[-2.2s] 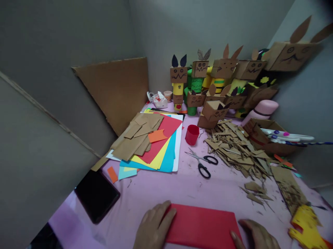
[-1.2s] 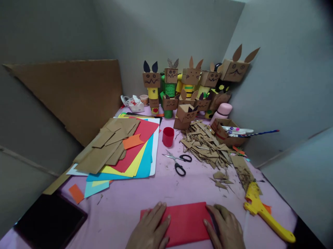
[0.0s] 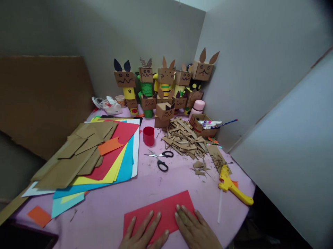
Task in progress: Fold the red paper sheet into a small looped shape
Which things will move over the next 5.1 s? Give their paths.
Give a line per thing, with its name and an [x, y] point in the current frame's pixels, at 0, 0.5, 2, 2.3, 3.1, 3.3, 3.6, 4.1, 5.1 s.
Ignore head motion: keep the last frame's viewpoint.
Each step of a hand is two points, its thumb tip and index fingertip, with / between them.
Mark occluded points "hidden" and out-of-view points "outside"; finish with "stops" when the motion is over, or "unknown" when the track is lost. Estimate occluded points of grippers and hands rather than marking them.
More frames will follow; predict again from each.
red paper sheet: [159, 218] [164, 219] [162, 238] [164, 234] [156, 220] [156, 217] [155, 216] [156, 214] [156, 221]
left hand: outside/[171, 232] [142, 238]/[144, 219] [118, 240]/[123, 245] [116, 229]/[119, 241] [168, 234]/[174, 217] [162, 243]/[165, 222] [160, 243]/[162, 221] [158, 246]/[162, 221] outside/[130, 235]
right hand: [183, 232]/[174, 217] [191, 215]/[184, 205] unknown

